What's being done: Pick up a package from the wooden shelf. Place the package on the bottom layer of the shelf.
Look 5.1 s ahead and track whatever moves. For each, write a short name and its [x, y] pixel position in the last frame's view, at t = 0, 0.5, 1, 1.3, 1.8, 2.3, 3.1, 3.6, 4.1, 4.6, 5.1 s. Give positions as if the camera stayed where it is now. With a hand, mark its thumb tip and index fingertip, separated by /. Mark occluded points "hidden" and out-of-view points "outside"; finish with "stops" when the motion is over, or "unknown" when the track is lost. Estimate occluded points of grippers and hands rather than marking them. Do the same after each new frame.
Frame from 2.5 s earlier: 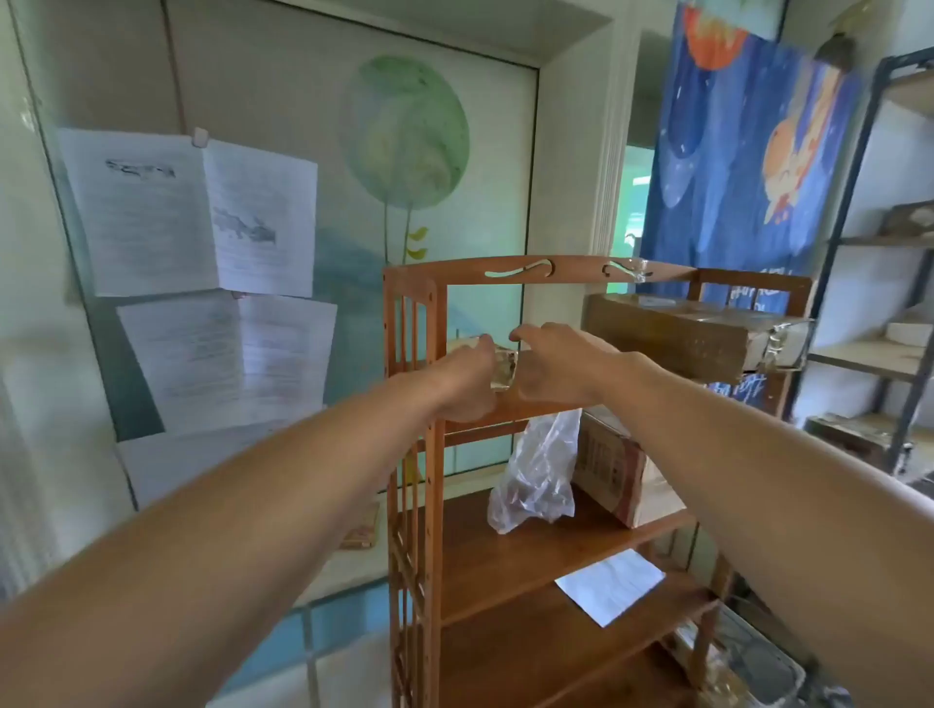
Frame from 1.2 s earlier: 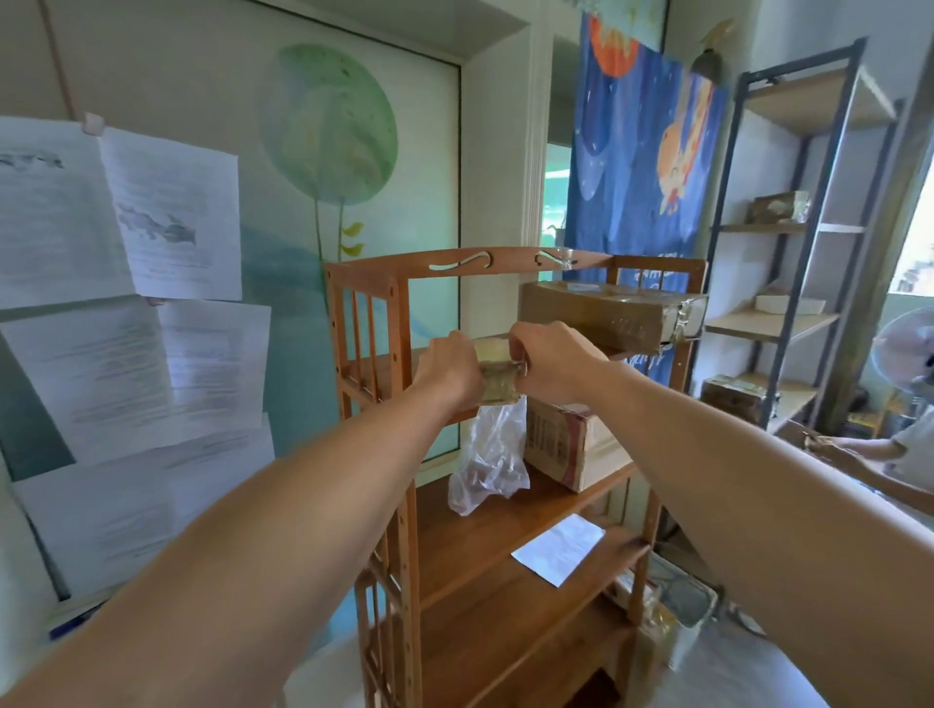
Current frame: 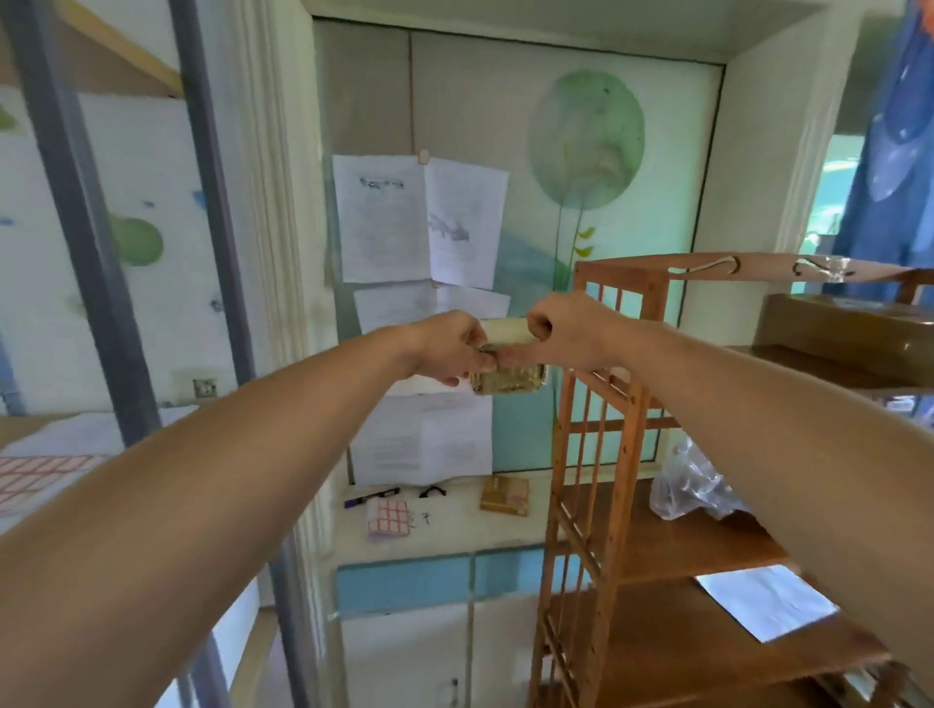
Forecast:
small yellowish taped package: [506, 358] [485, 347] [426, 361] [238, 393] outside outside outside outside outside outside outside
left hand: [493, 360]/[486, 353] [472, 355]/[462, 342] [407, 351]/[393, 350] [221, 391]/[187, 375] outside outside outside unknown
right hand: [500, 356]/[550, 340] [487, 320]/[517, 338] [436, 348]/[457, 325] [259, 377]/[290, 345] outside outside outside outside outside outside outside

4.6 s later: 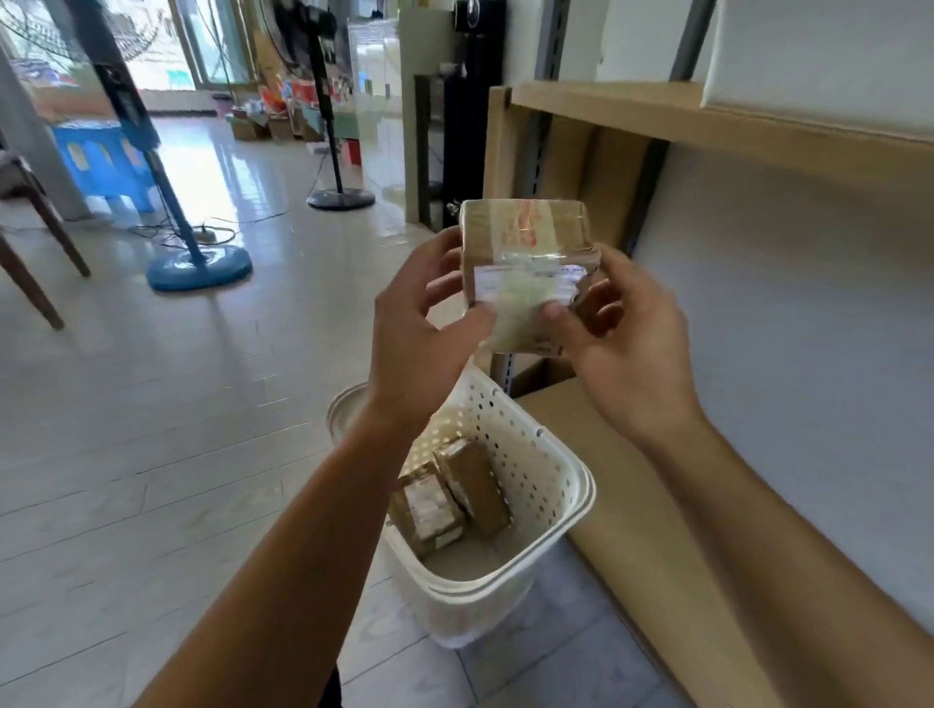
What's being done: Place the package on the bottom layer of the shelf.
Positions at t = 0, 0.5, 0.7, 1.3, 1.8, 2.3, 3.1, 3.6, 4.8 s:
small yellowish taped package: [527, 273] outside outside outside outside outside outside outside outside
left hand: [495, 300]/[474, 233] outside outside outside outside outside outside outside outside
right hand: [552, 300]/[568, 241] outside unknown

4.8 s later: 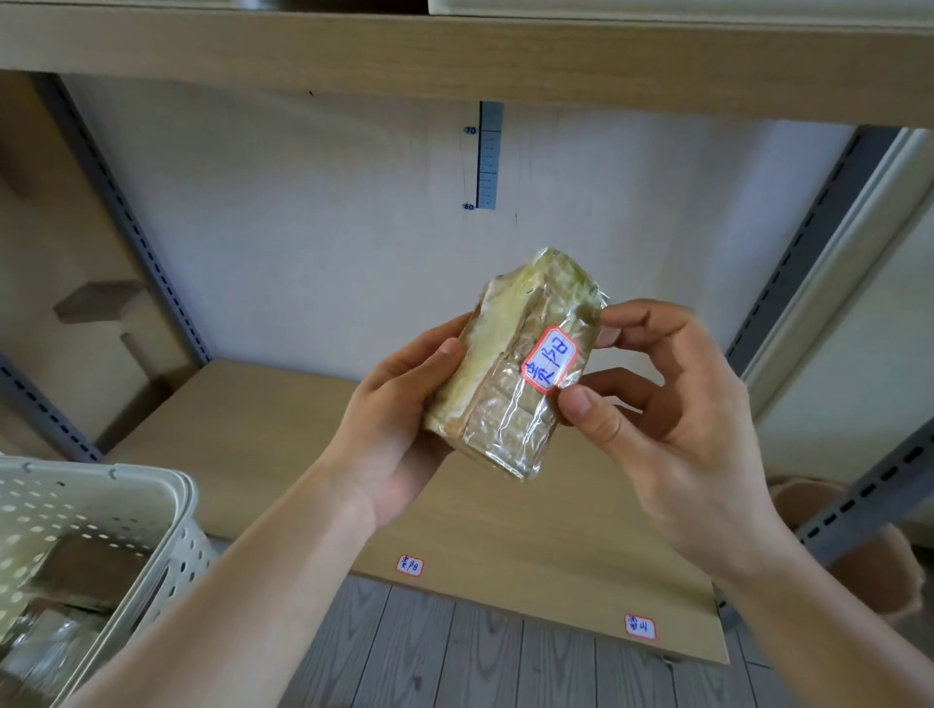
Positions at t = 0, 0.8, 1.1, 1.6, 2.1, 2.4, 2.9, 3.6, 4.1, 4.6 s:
small yellowish taped package: [517, 362] [521, 426] [537, 440] [510, 417] [484, 386] [473, 392] [460, 423] stops
left hand: [458, 352]/[485, 326] [488, 387]/[513, 391] [506, 441]/[492, 405] [457, 417]/[461, 391] [390, 368]/[406, 382] [409, 407]/[409, 383] [406, 433]/[404, 426] [423, 423]/[421, 416] [414, 415]/[400, 392] [320, 469]/[309, 396]
right hand: [569, 398]/[599, 323] [599, 373]/[569, 377] [609, 384]/[570, 385] [586, 374]/[588, 383] [530, 397]/[558, 422] [493, 423]/[530, 425] [475, 464]/[483, 448] [492, 445]/[486, 432] [465, 445]/[481, 408] [418, 482]/[434, 396]

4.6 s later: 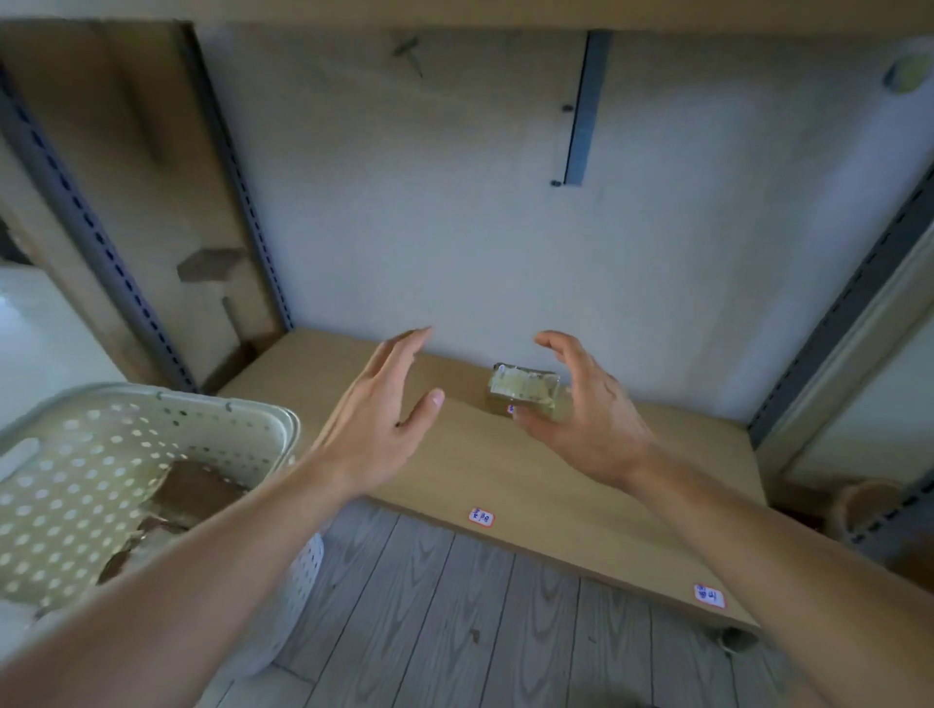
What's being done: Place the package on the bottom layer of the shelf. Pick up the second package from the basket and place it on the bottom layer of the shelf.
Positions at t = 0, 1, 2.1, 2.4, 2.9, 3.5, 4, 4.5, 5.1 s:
brown cardboard box with red-printed white tape: [193, 495] [193, 495] [140, 431] [71, 429] [288, 400] [617, 354] [678, 334] [661, 361] [625, 376]
left hand: [436, 390]/[428, 328] [84, 488]/[67, 449] [137, 414]/[95, 397] outside [211, 479]/[148, 336] [563, 375]/[520, 262] [598, 302]/[578, 244] [567, 345]/[552, 306] [578, 343]/[550, 309]
right hand: [520, 412]/[536, 338] [86, 498]/[110, 435] [150, 469]/[174, 407] [151, 410]/[160, 399] [375, 379]/[379, 353] [686, 355]/[689, 342] [773, 329]/[763, 310] [797, 325]/[747, 309] [730, 334]/[657, 326]

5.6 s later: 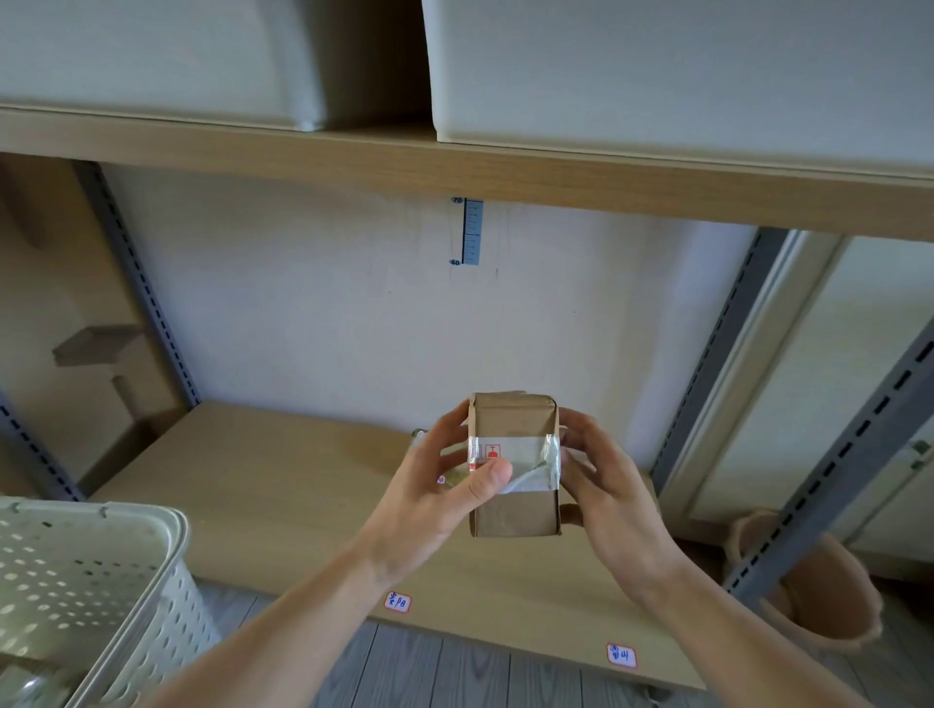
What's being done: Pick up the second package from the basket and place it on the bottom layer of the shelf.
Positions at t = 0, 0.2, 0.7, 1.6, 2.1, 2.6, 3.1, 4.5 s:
brown cardboard box with red-printed white tape: [514, 464] [506, 452] [533, 426] [509, 447] [501, 423] [511, 401] [526, 389] [555, 450]
left hand: [509, 464]/[496, 413] [492, 446]/[508, 424] [454, 414]/[463, 380] [476, 454]/[450, 447] [441, 408]/[412, 399] [438, 422]/[424, 376] [444, 429]/[428, 372] [438, 419]/[458, 398]
right hand: [552, 445]/[536, 415] [545, 432]/[552, 406] [577, 423]/[620, 378] [548, 447]/[569, 419] [574, 442]/[599, 410] [583, 453]/[603, 378] [598, 456]/[619, 372] [651, 411]/[629, 406]

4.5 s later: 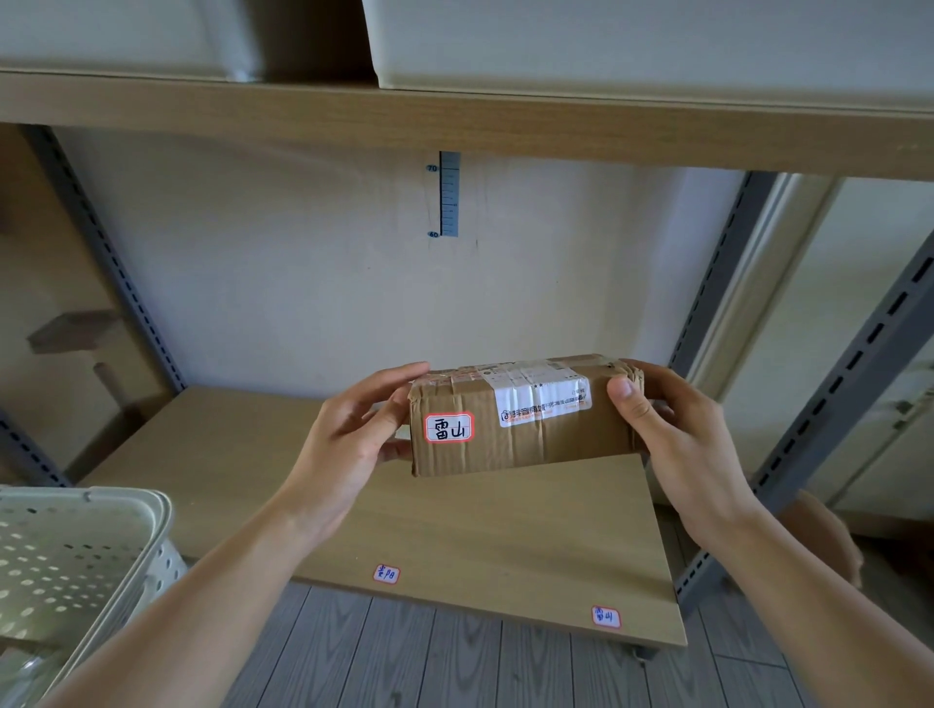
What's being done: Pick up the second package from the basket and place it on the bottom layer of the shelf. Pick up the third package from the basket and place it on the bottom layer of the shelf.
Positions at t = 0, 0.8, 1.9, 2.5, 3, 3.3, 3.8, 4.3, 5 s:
brown cardboard box with red-printed white tape: [525, 416] [504, 370] [541, 409] [595, 460] [606, 495] [600, 497] [601, 498] [600, 507] [600, 507]
left hand: [407, 390]/[429, 369] [400, 403]/[394, 358] [452, 391]/[453, 368] [531, 454]/[524, 430] [552, 489]/[546, 469] [551, 490]/[544, 476] [553, 478]/[540, 464] [564, 419]/[551, 386] [15, 504]/[13, 433]
right hand: [619, 372]/[599, 370] [593, 413]/[597, 354] [624, 388]/[631, 372] [663, 479]/[652, 452] [664, 511]/[665, 505] [668, 512]/[657, 507] [652, 504]/[665, 499] [595, 461]/[628, 405] [191, 497]/[256, 393]

